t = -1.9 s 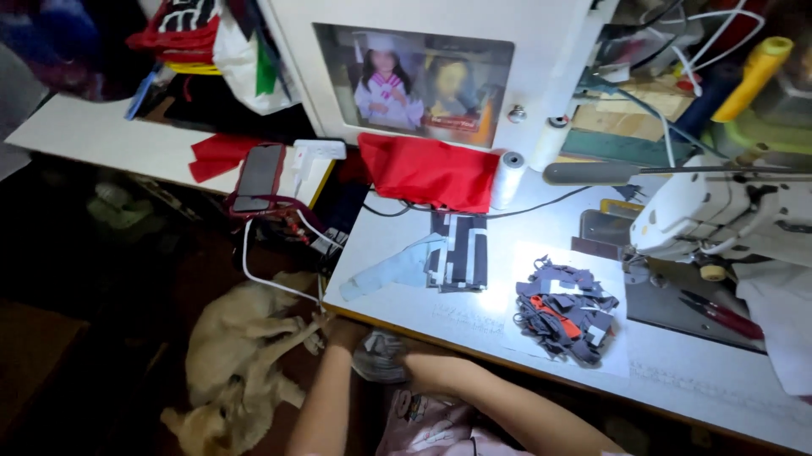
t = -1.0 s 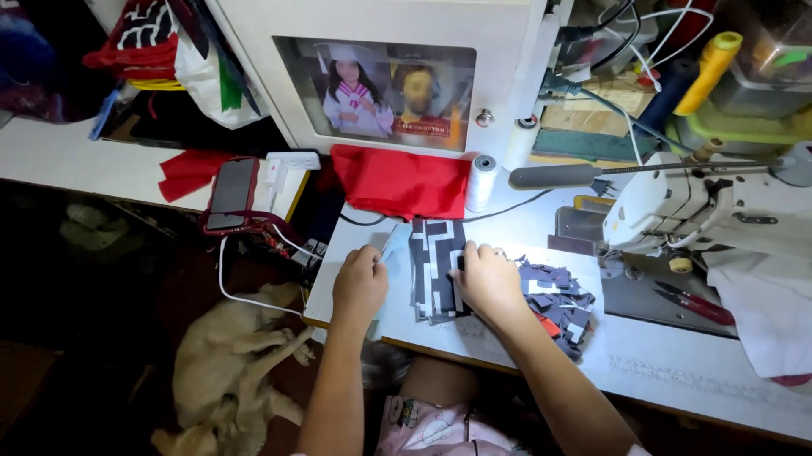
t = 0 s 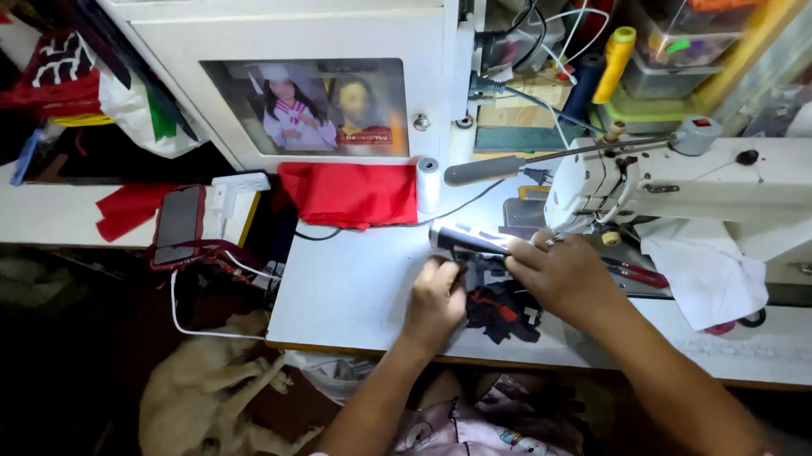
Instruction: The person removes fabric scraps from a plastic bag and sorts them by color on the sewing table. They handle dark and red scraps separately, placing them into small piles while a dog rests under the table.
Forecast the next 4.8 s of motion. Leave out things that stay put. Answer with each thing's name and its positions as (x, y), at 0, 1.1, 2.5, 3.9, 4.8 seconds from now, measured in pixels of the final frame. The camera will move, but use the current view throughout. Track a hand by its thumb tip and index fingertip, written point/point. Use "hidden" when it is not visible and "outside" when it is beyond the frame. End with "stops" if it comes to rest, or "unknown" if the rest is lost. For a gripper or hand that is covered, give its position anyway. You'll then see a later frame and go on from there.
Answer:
black and white patterned fabric stack: (476, 246) (366, 231) stops
light blue cloth: (459, 281) hidden (345, 308) stops
pile of dark and red fabric scraps: (502, 310) (502, 310) (499, 299) stops
left hand: (450, 282)/(460, 276) (377, 287)/(378, 280) (486, 278)/(490, 237) (477, 273)/(486, 261) (472, 256)/(479, 223)
right hand: (533, 261)/(514, 262) (521, 277)/(509, 255) (511, 269)/(505, 257) (525, 273)/(521, 265) (515, 257)/(509, 249)

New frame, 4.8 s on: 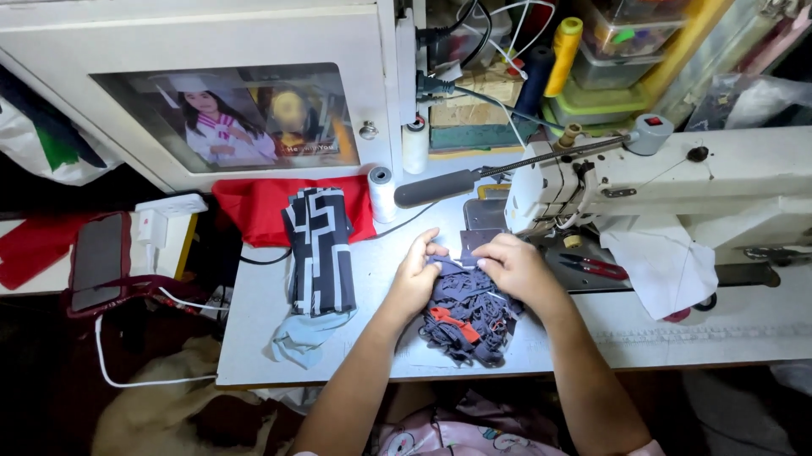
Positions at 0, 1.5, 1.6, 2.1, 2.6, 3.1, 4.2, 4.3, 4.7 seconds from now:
left hand: (435, 268)/(440, 233) (428, 269)/(439, 243) (427, 267)/(435, 240) (460, 313)/(463, 282) (439, 312)/(444, 296) (455, 310)/(449, 291) (435, 310)/(436, 304) (430, 310)/(434, 303) (405, 286)/(408, 275)
right hand: (480, 265)/(473, 258) (506, 287)/(501, 283) (501, 286)/(496, 283) (478, 305)/(475, 289) (487, 279)/(485, 272) (483, 314)/(483, 300) (474, 284)/(476, 283) (472, 286)/(472, 285) (441, 268)/(438, 263)

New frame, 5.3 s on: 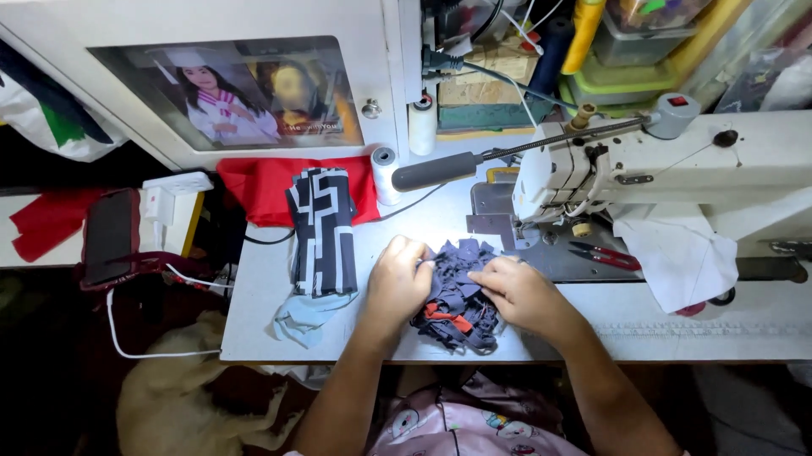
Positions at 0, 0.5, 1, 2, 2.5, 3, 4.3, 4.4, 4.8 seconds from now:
left hand: (430, 265)/(426, 261) (450, 271)/(458, 270) (452, 278)/(445, 257) (447, 266)/(452, 236) (445, 251)/(443, 249) (455, 269)/(455, 253) (452, 285)/(462, 259) (431, 287)/(438, 269) (433, 331)/(438, 321)
right hand: (482, 291)/(472, 281) (487, 262)/(479, 255) (470, 279)/(465, 261) (499, 251)/(488, 236) (485, 256)/(488, 255) (474, 267)/(477, 256) (489, 265)/(484, 261) (493, 275)/(483, 267) (484, 321)/(480, 321)

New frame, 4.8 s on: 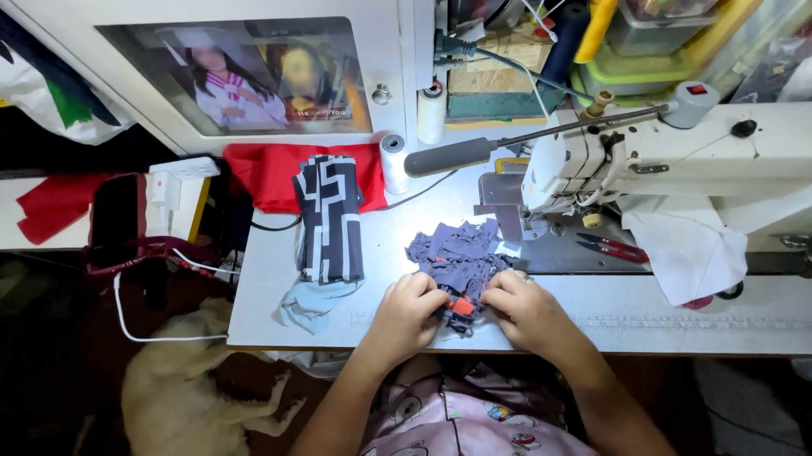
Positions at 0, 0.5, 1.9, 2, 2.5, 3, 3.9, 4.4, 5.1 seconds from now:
left hand: (439, 317)/(444, 306) (456, 312)/(447, 300) (414, 281)/(411, 263) (418, 281)/(416, 261) (479, 291)/(479, 259) (461, 262)/(465, 230) (474, 248)/(490, 242) (472, 296)/(486, 282) (507, 324)/(500, 286)
right hand: (490, 308)/(486, 307) (478, 312)/(478, 295) (440, 265)/(451, 268) (430, 276)/(441, 278) (506, 260)/(497, 244) (485, 260)/(484, 256) (483, 248)/(481, 247) (483, 254)/(481, 251) (490, 242)/(487, 232)

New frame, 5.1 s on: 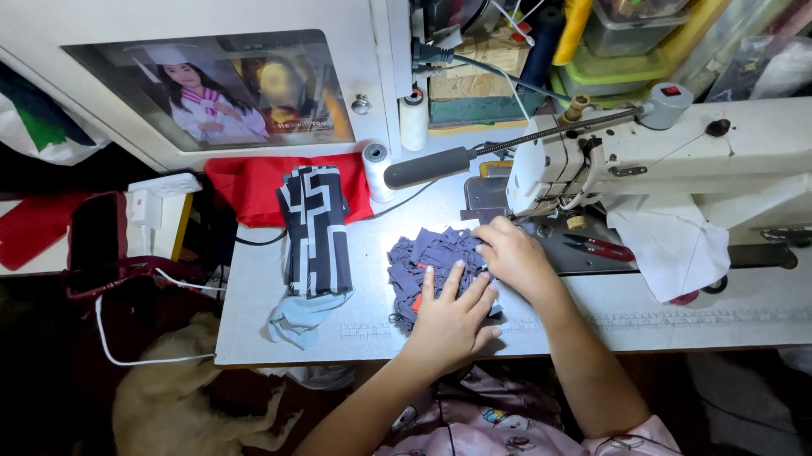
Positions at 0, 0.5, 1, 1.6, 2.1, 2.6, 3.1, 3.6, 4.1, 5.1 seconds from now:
left hand: (499, 328)/(491, 289) (466, 256)/(466, 245) (479, 236)/(482, 235) (450, 222)/(460, 229) (464, 237)/(463, 229) (412, 227)/(418, 217) (400, 239)/(409, 224) (413, 247)/(408, 218) (400, 254)/(406, 228) (389, 241)/(399, 221)
right hand: (480, 245)/(476, 235) (484, 242)/(482, 237) (496, 251)/(497, 250) (480, 274)/(471, 266) (487, 249)/(473, 241) (468, 254)/(460, 248) (428, 237)/(428, 229) (421, 227)/(426, 226) (422, 255)/(427, 252) (427, 240)/(429, 234)

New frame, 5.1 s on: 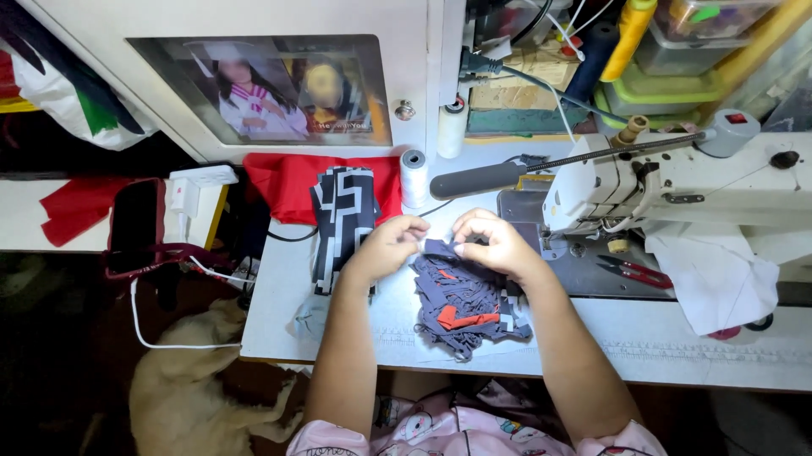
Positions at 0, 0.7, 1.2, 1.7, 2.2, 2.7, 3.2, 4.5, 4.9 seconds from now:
left hand: (417, 250)/(429, 231) (429, 255)/(434, 239) (437, 255)/(445, 251) (439, 262)/(442, 250) (443, 264)/(445, 254) (443, 262)/(445, 255) (444, 251)/(440, 244) (417, 279)/(410, 278) (424, 278)/(422, 277)
right hand: (455, 252)/(458, 246) (459, 247)/(464, 250) (467, 247)/(463, 247) (465, 246)/(468, 246) (467, 250)/(471, 249) (462, 255)/(465, 254) (457, 255)/(459, 253) (444, 260)/(438, 257) (446, 262)/(438, 258)

